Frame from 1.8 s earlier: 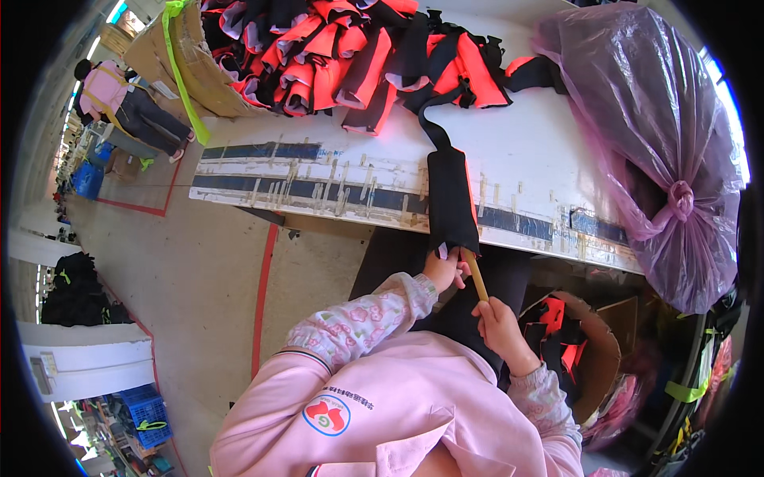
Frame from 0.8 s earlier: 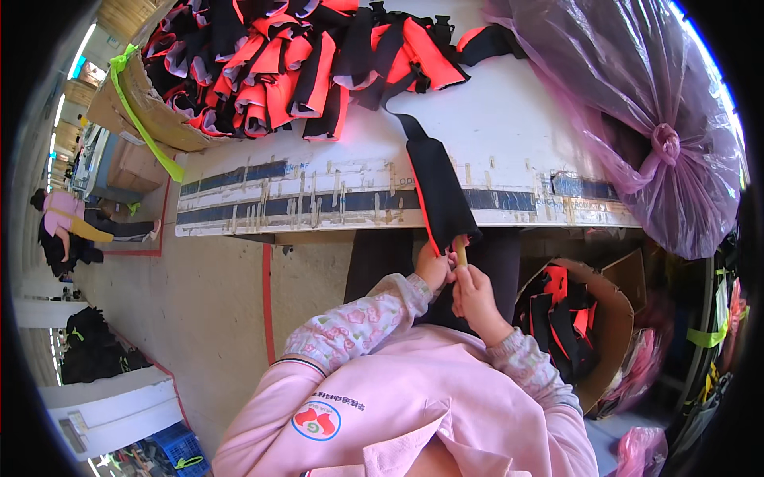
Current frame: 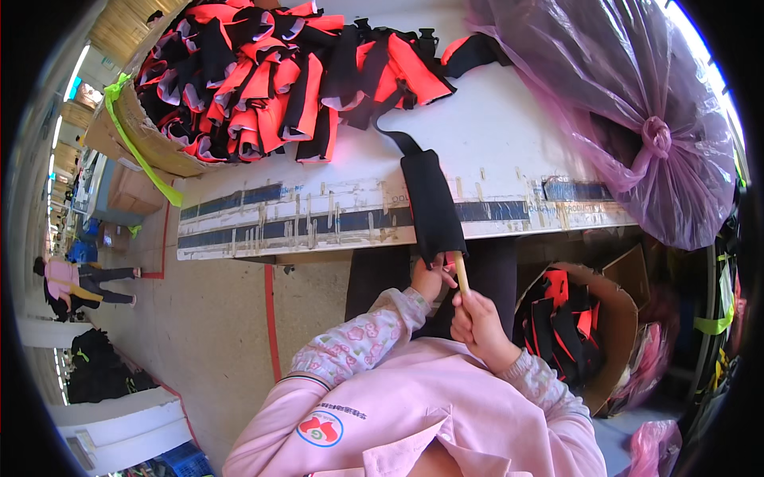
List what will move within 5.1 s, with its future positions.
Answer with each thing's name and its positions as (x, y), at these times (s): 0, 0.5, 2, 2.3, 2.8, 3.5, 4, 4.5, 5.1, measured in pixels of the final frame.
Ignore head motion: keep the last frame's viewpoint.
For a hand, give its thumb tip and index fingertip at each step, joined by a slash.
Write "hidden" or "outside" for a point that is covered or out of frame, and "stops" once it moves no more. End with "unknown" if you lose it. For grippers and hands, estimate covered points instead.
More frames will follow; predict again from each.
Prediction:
black and neon orange waist pouch: (432, 205) (432, 203) (429, 205) (452, 203) (411, 183) (417, 191) (409, 198) (410, 195) (420, 187)
wooden stick: (461, 270) (455, 263) (465, 274) (479, 260) (519, 190) (549, 160) stops
left hand: (445, 252)/(454, 259) (441, 249)/(449, 253) (442, 254)/(452, 257) (456, 250)/(464, 249) (416, 222)/(430, 229) (423, 238)/(434, 245) (416, 245)/(429, 252) (418, 240)/(431, 248) (429, 233)/(443, 238)
right hand: (471, 288)/(461, 301) (456, 276)/(452, 283) (478, 307)/(469, 321) (480, 269)/(468, 278) (557, 253)/(556, 250) (604, 125)/(603, 119) (593, 107)/(606, 83) (609, 145)/(599, 117) (591, 145)/(590, 118)

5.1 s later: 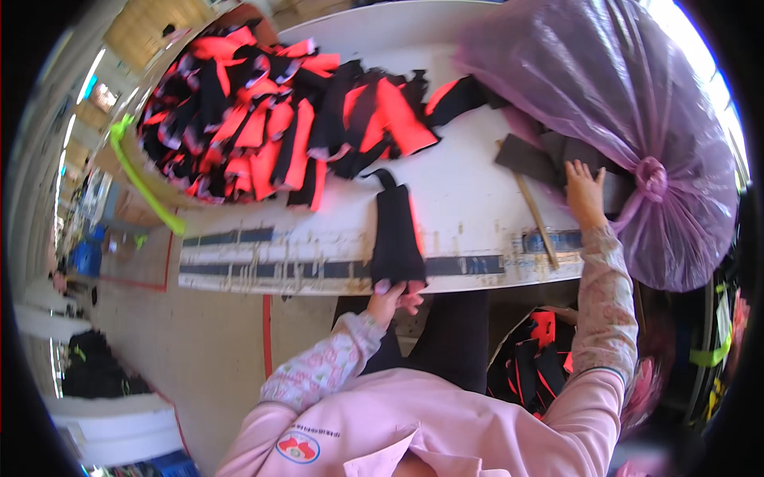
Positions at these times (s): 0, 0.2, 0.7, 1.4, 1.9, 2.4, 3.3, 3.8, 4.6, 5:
black and neon orange waist pouch: (398, 237) (395, 238) (403, 237) (407, 240) (431, 249) (424, 245) (425, 239) (405, 250) (415, 246) (406, 249)
gray foam pad: (583, 165) (520, 182) (412, 309) hidden hidden hidden hidden hidden hidden hidden
left hand: (405, 283)/(419, 286) (404, 280)/(418, 283) (415, 279)/(423, 280) (424, 293)/(430, 296) (444, 296)/(447, 290) (433, 290)/(444, 294) (431, 291)/(438, 298) (425, 285)/(429, 294) (428, 299)/(429, 293) (410, 285)/(422, 294)
right hand: (574, 189)/(573, 162) (546, 224)/(539, 199) (433, 346)/(417, 325) (417, 291)/(420, 293) (432, 309)/(428, 300) (431, 284)/(427, 274) (425, 289)/(429, 290) (407, 311)/(399, 299) (430, 309)/(413, 287) (425, 314)/(415, 291)

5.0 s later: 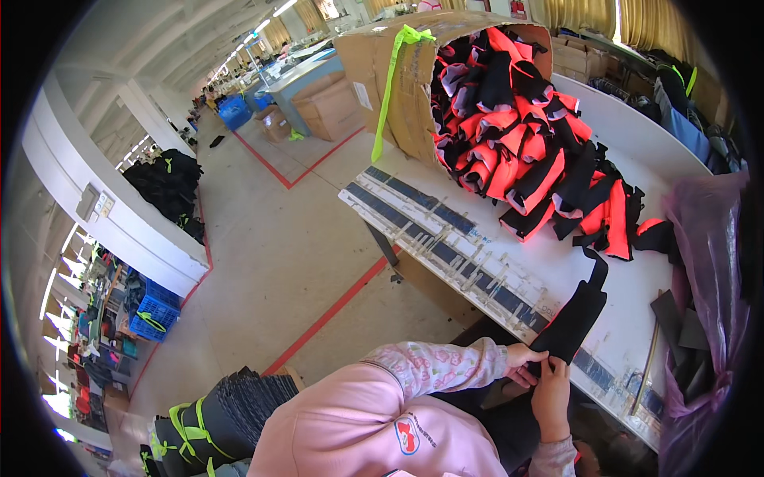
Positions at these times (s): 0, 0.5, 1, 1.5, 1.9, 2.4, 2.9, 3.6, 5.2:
black and neon orange waist pouch: (571, 323) (560, 324) (572, 325) (572, 331) (589, 356) (572, 334) (567, 319) (556, 283) (567, 306)
wooden stick: (648, 360) (648, 360) (648, 360) (648, 360) (648, 360) (650, 351) (654, 358) (581, 378) (589, 406)
left hand: (549, 352)/(545, 366) (539, 364)/(539, 367) (547, 365)/(543, 373) (557, 360)/(557, 377) (578, 322)/(588, 336) (582, 318)/(586, 311) (571, 279)/(581, 281) (536, 240)/(547, 240) (570, 286)/(573, 281)
right hand: (546, 381)/(554, 359) (553, 312)/(580, 289) (550, 343)/(569, 317) (574, 383)/(580, 375) (581, 407)/(592, 391) (631, 393)/(639, 385) (648, 392)/(658, 385) (589, 437)/(582, 443) (586, 456)/(579, 459)

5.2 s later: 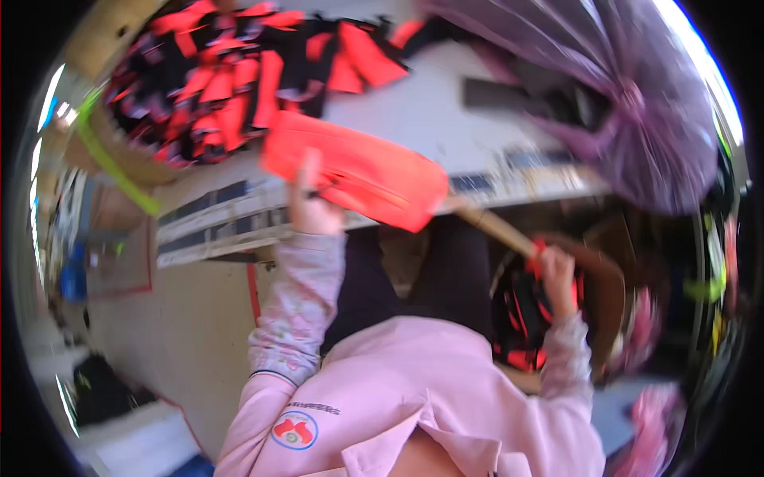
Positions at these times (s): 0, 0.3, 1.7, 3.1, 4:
black and neon orange waist pouch: (356, 171) (545, 269) hidden hidden hidden
wooden stick: (489, 223) (672, 199) (502, 128) stops
black and neon orange waist pouch: (264, 91) (264, 91) (394, 169) (425, 136) (404, 191)
left hand: (337, 153)/(343, 145) (528, 308)/(542, 277) (439, 230)/(432, 219) (414, 223)/(407, 180) (412, 221)/(410, 204)
right hand: (543, 257)/(540, 265) (658, 268)/(644, 272) (449, 181)/(456, 157) (452, 128)/(457, 105) (423, 228)/(424, 191)

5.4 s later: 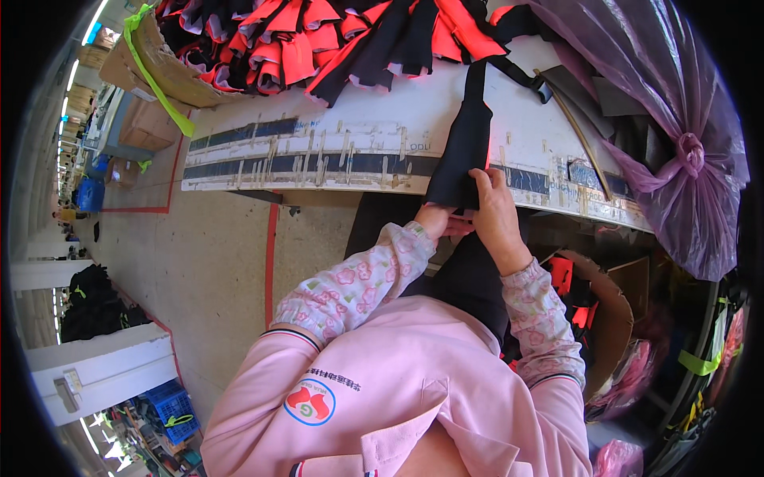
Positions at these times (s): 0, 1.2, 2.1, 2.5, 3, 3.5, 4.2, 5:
wooden stick: (580, 135) (580, 135) (580, 135) (574, 133) (513, 223) (493, 270) (469, 240) (484, 234)
left hand: (460, 201)/(467, 200) (463, 204)/(472, 201) (452, 200)/(467, 204) (476, 199)/(489, 204) (474, 212)/(490, 218) (467, 214)/(479, 219) (469, 222)/(476, 230) (469, 216)/(477, 227)
right hand: (484, 208)/(480, 173) (436, 160)/(459, 124) (488, 153)/(487, 132) (602, 183)/(604, 169) (559, 283)/(551, 287) (521, 312)/(517, 322) (487, 252)/(477, 266) (474, 250)/(465, 261)

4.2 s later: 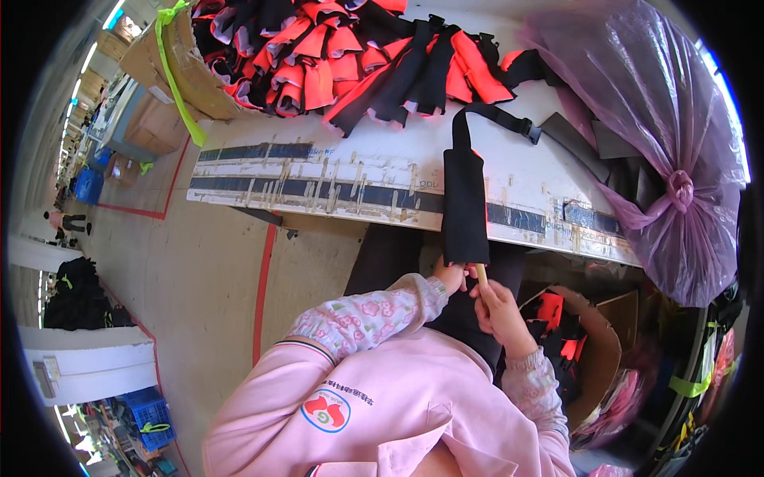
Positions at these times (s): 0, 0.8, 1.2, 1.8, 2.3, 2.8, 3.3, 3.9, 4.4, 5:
wooden stick: (481, 273) (486, 269) (487, 272) (489, 277) (488, 273) (550, 181) (556, 158) stops
black and neon orange waist pouch: (464, 207) (470, 209) (465, 208) (471, 211) (474, 200) (450, 171) (467, 177) (477, 169) (466, 168) (475, 191)
gray foam pad: (573, 143) (573, 143) (573, 143) (573, 143) (573, 143) (573, 143) (571, 135) (504, 269) (475, 260) (465, 246)
left hand: (469, 257)/(476, 265) (470, 252)/(477, 262) (465, 256)/(470, 265) (465, 252)/(470, 259) (472, 247)/(478, 256) (451, 219)/(462, 228) (467, 221)/(475, 220) (479, 221)/(491, 219) (473, 217)/(486, 227) (472, 240)/(479, 226)
right hand: (487, 286)/(477, 298) (475, 283)/(466, 293) (478, 278)/(472, 288) (472, 293)/(460, 303) (478, 283)/(468, 289) (572, 240)/(579, 238) (587, 159)/(584, 142) (510, 256)/(522, 248) (508, 240)/(498, 217) (481, 254)/(482, 232)

